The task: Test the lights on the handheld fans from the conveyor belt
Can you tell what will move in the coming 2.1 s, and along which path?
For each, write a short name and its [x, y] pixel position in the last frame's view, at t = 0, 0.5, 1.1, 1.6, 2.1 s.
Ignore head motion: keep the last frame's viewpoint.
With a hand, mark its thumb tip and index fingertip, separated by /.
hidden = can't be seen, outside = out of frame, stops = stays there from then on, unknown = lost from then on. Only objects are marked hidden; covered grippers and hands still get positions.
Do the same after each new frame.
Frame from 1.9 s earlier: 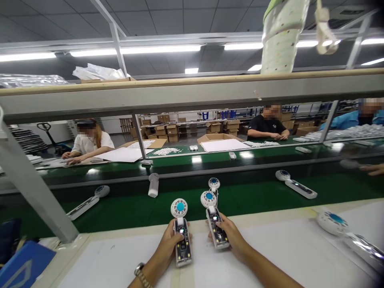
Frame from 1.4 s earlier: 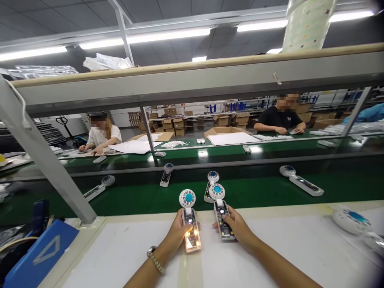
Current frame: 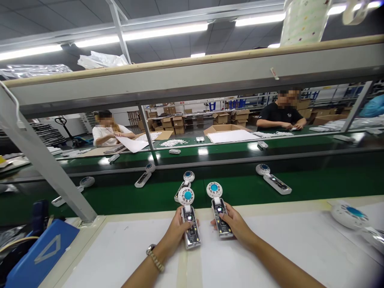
white handheld fan: [190, 218] [190, 219] [190, 219] [190, 219] [181, 237]
white handheld fan: [220, 210] [220, 210] [220, 210] [220, 210] [226, 226]
left hand: [195, 221]/[191, 209] [196, 225]/[191, 209] [196, 224]/[192, 209] [196, 225]/[191, 209] [182, 204]/[192, 223]
right hand: [219, 211]/[217, 203] [219, 213]/[217, 202] [219, 214]/[218, 202] [219, 215]/[218, 201] [224, 214]/[218, 218]

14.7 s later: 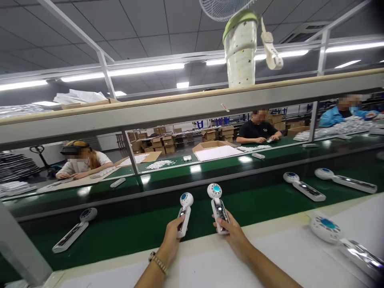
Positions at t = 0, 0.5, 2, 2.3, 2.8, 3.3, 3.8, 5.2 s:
white handheld fan: [184, 214] [179, 239] [181, 244] [180, 244] [179, 244] [178, 244] [175, 242] [168, 241]
white handheld fan: [218, 209] [202, 237] [200, 240] [199, 240] [198, 241] [197, 241] [193, 240] [193, 242]
left hand: [185, 216]/[185, 220] [184, 238]/[182, 230] [189, 244]/[186, 234] [189, 244]/[186, 235] [189, 245]/[186, 234] [187, 245]/[185, 234] [188, 248]/[184, 233] [179, 232]/[187, 235]
right hand: [217, 217]/[218, 211] [200, 233]/[200, 232] [198, 240]/[196, 229] [198, 241]/[195, 230] [197, 239]/[197, 228] [197, 240]/[196, 229] [196, 245]/[195, 228] [204, 228]/[197, 238]

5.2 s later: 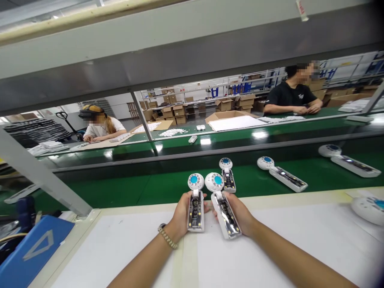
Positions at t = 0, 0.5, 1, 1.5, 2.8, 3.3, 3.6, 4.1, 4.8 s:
white handheld fan: [196, 203] [171, 189] [47, 217] stops
white handheld fan: [223, 206] [244, 178] [224, 176] stops
white handheld fan: [227, 175] [227, 175] [227, 175] [198, 177] [193, 208] stops
white handheld fan: [282, 174] [282, 174] [255, 175] [264, 171] [221, 208] [221, 207] stops
left hand: [196, 192]/[203, 196] [174, 181]/[175, 184] [194, 197]/[194, 187] [204, 181]/[197, 179] [200, 211]/[196, 198] [199, 211]/[195, 198] [199, 212]/[195, 199] [200, 214]/[197, 198] [201, 214]/[197, 198]
right hand: [223, 191]/[214, 199] [241, 172]/[236, 175] [262, 173]/[263, 176] [248, 174]/[254, 173] [222, 201]/[219, 193] [222, 202]/[221, 191] [221, 202]/[220, 191] [223, 208]/[218, 192] [223, 207]/[220, 192]

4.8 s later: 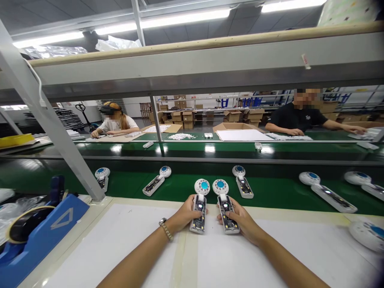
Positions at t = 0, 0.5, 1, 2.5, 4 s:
white handheld fan: [200, 206] [200, 208] [175, 186] [184, 170] [184, 170]
white handheld fan: [226, 206] [228, 211] [246, 185] [220, 182] [220, 182]
white handheld fan: [242, 182] [242, 182] [242, 182] [214, 179] [170, 205]
white handheld fan: [327, 192] [327, 192] [327, 192] [268, 193] [241, 200]
left hand: [204, 213]/[202, 199] [200, 200]/[202, 199] [175, 183]/[169, 179] [209, 182]/[205, 179] [183, 205]/[179, 197]
right hand: [226, 209]/[223, 196] [230, 204]/[224, 202] [245, 186]/[246, 182] [249, 190]/[247, 191] [241, 199]/[238, 197]

